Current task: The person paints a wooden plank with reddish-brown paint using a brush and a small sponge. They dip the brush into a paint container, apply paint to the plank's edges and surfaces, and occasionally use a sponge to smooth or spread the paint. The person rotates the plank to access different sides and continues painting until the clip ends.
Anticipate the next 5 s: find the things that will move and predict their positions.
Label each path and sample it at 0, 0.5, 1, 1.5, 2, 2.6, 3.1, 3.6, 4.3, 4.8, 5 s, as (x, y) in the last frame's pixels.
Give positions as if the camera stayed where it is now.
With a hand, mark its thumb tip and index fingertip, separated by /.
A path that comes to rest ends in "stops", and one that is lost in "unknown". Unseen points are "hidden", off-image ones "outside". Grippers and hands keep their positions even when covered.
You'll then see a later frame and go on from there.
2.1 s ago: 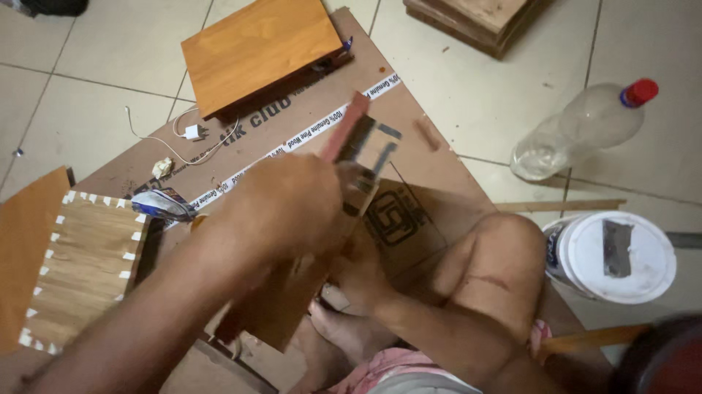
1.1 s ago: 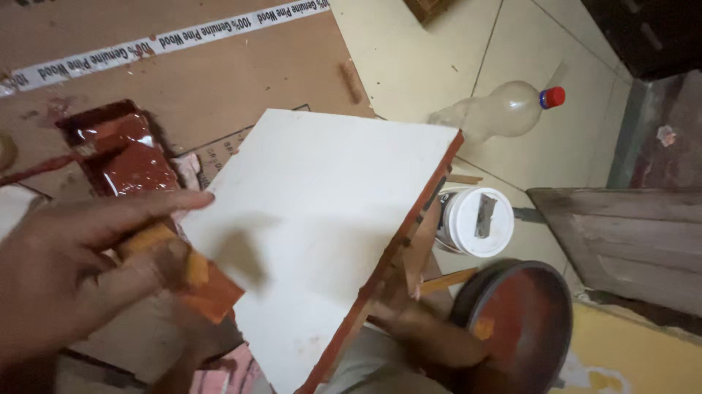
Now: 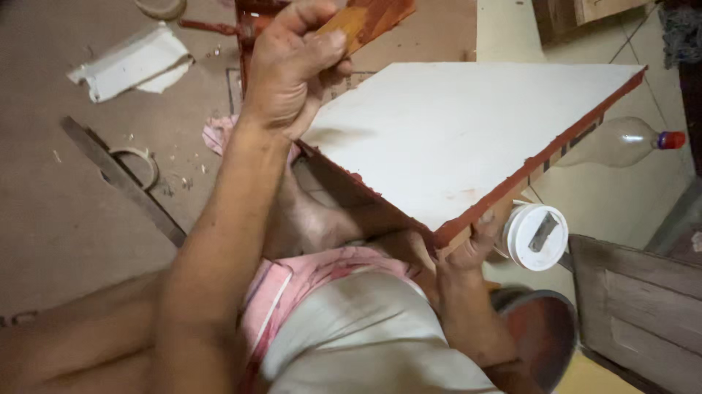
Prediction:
wooden shelf panel with white face and red-brown edges: (461, 142) (490, 132) (511, 93) (577, 52) (541, 45) (536, 34) (554, 33) (490, 37) (502, 64) (444, 55) (446, 57)
small flat paint-covered scraper: (367, 20) (329, 21) (263, 86) (309, 89) hidden hidden hidden outside (623, 37) (658, 68) (647, 71)
left hand: (337, 39)/(331, 15) (311, 25)/(314, 13) (272, 91)/(271, 93) (319, 100)/(317, 88) (389, 80)/(368, 83) (387, 74)/(373, 71) (401, 71)/(386, 67) (372, 32)/(377, 8) (578, 105)/(629, 81) (617, 130)/(659, 105) (605, 135)/(640, 111)
right hand: (467, 202)/(479, 163) (545, 194)/(544, 163) (660, 120)/(643, 113) outside outside outside outside (558, 114)/(571, 117) (500, 127)/(506, 125) (492, 151)/(494, 141) (490, 160)/(494, 149)

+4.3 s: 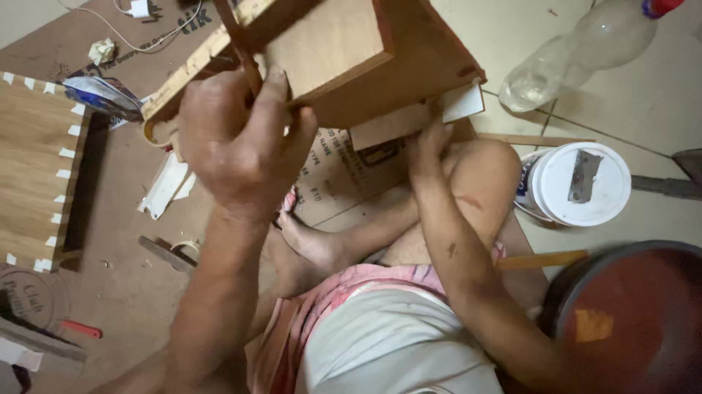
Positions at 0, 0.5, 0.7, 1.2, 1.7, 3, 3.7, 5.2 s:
wooden shelf panel with white face and red-brown edges: (335, 66) (335, 70) (334, 72) (302, 100) (317, 93) (326, 104) (315, 113) (289, 109)
small flat paint-covered scraper: (241, 46) (271, 55) (270, 61) (283, 102) (266, 109) (179, 115) (209, 111) (335, 100)
left hand: (297, 101)/(276, 72) (316, 111)/(291, 83) (311, 120)/(285, 96) (296, 153)/(278, 125) (273, 164)/(259, 140) (184, 135)/(163, 102) (211, 121)/(204, 87) (304, 130)/(296, 83)
right hand: (431, 99)/(445, 91) (429, 127)/(435, 114) (427, 138)/(435, 122) (402, 104)/(408, 56) (404, 80)/(410, 34) (379, 117)/(380, 102) (361, 127)/(380, 92) (357, 137)/(358, 102)

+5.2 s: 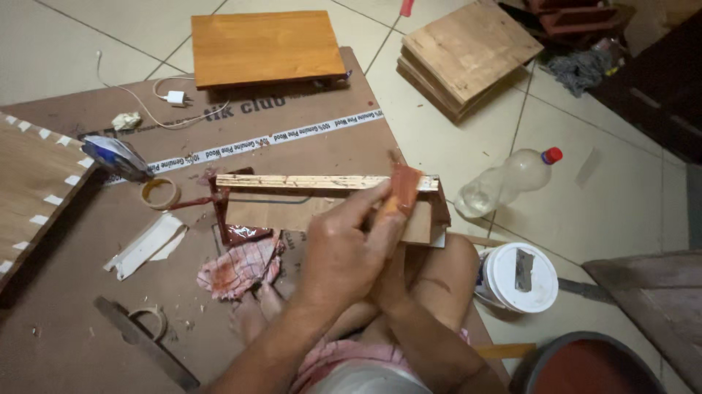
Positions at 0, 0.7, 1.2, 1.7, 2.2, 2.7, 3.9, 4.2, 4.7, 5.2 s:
wooden shelf panel with white face and red-brown edges: (329, 204) (321, 208) (326, 211) (330, 217) (341, 211) (311, 207) (320, 193) (302, 197) (314, 193) (306, 189)
small flat paint-covered scraper: (399, 197) (388, 197) (370, 182) (357, 200) (289, 197) (253, 186) (149, 200) (204, 234) hidden hidden
left hand: (379, 213)/(373, 186) (376, 214)/(367, 188) (363, 218)/(362, 187) (352, 245)/(348, 233) (286, 235)/(283, 208) (252, 209)/(241, 187) (145, 205)/(143, 196) (203, 236)/(199, 228) (212, 229)/(215, 229) (218, 247)/(221, 243)
right hand: (380, 226)/(378, 204) (365, 231)/(372, 203) (351, 242)/(356, 228) (346, 245)/(358, 223) (357, 242)/(360, 216) (322, 232)/(338, 203) (339, 222)/(354, 193) (321, 223)/(341, 188) (334, 217)/(354, 188) (328, 214)/(345, 182)

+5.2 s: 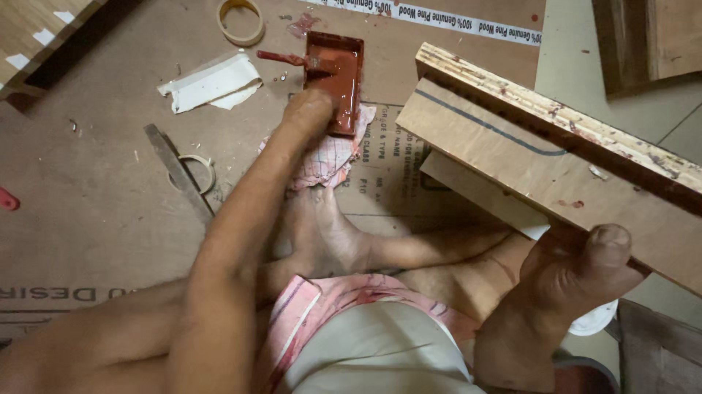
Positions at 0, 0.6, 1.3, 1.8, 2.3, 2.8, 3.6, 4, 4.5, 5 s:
wooden shelf panel with white face and red-brown edges: (570, 164) (577, 161) (575, 159) (588, 165) (637, 178) (652, 185) (648, 189) (662, 196) (656, 184) (667, 188)
small flat paint-covered scraper: hidden (333, 108) (341, 116) (326, 92) (380, 41) (504, 65) (605, 145) (633, 198) (531, 84) (505, 74)
left hand: (322, 119)/(326, 117) (329, 108)/(331, 104) (340, 123)/(348, 118) (326, 95)/(327, 82) (346, 60)/(339, 43) (467, 111)/(489, 100) (533, 202)/(573, 191) (566, 242)/(611, 240) (493, 135)/(523, 116) (468, 119)/(490, 107)
right hand: (605, 234)/(649, 194) (615, 231)/(660, 189) (614, 230)/(661, 183) (625, 232)/(674, 189) (664, 236)/(693, 198) (674, 246)/outside (659, 240)/(701, 203) (672, 247)/outside (666, 236)/(694, 200) (670, 243)/outside

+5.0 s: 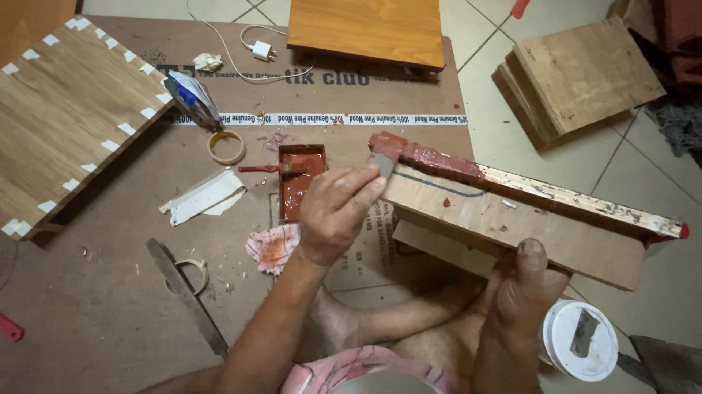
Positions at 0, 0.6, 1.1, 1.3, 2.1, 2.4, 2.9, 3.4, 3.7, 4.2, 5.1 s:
wooden shelf panel with white face and red-brown edges: (518, 208) (510, 209) (494, 213) (493, 215) (488, 213) (487, 208) (487, 212) (481, 212) (478, 219) (473, 217) (473, 217)
small flat paint-covered scraper: (383, 159) (395, 163) (441, 179) (486, 201) (462, 162) (411, 150) (528, 204) (556, 216) (461, 197) (408, 185) (476, 197)
left hand: (372, 189)/(379, 179) (390, 196)/(393, 181) (429, 216)/(438, 198) (461, 243)/(477, 226) (447, 203)/(458, 178) (393, 188)/(403, 168) (499, 254)/(514, 228) (517, 269)/(537, 243) (441, 232)/(449, 217) (379, 194)/(381, 185) (450, 225)/(455, 218)
right hand: (529, 244)/(552, 212) (525, 247)/(545, 212) (513, 246)/(521, 218) (510, 247)/(520, 219) (503, 243)/(522, 215) (502, 238)/(509, 221) (501, 244)/(509, 221) (490, 249)/(502, 224) (496, 249)/(511, 223) (489, 250)/(511, 222) (488, 250)/(512, 224)

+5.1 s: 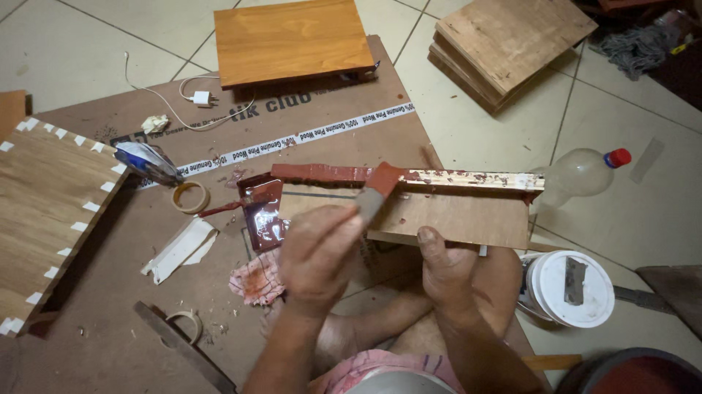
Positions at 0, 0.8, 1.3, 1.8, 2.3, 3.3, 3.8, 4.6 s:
wooden shelf panel with white face and red-brown edges: (406, 204) (416, 199) (381, 209) (396, 205) (385, 207) (382, 206) (399, 202) (412, 207)
small flat paint-covered scraper: (375, 190) (436, 207) (246, 208) (252, 227) (260, 228) (262, 232) (253, 226) (378, 201)
left hand: (360, 223)/(358, 216) (420, 266)/(414, 238) (239, 232)/(236, 228) (247, 232)/(245, 224) (256, 222)/(255, 217) (259, 235)/(263, 230) (249, 227)/(249, 216) (350, 212)/(343, 203)
right hand: (425, 232)/(446, 200) (431, 229)/(441, 202) (412, 230)/(440, 202) (424, 231)/(441, 213) (410, 236)/(434, 201) (405, 240)/(435, 200) (423, 233)/(445, 203) (426, 240)/(446, 206)

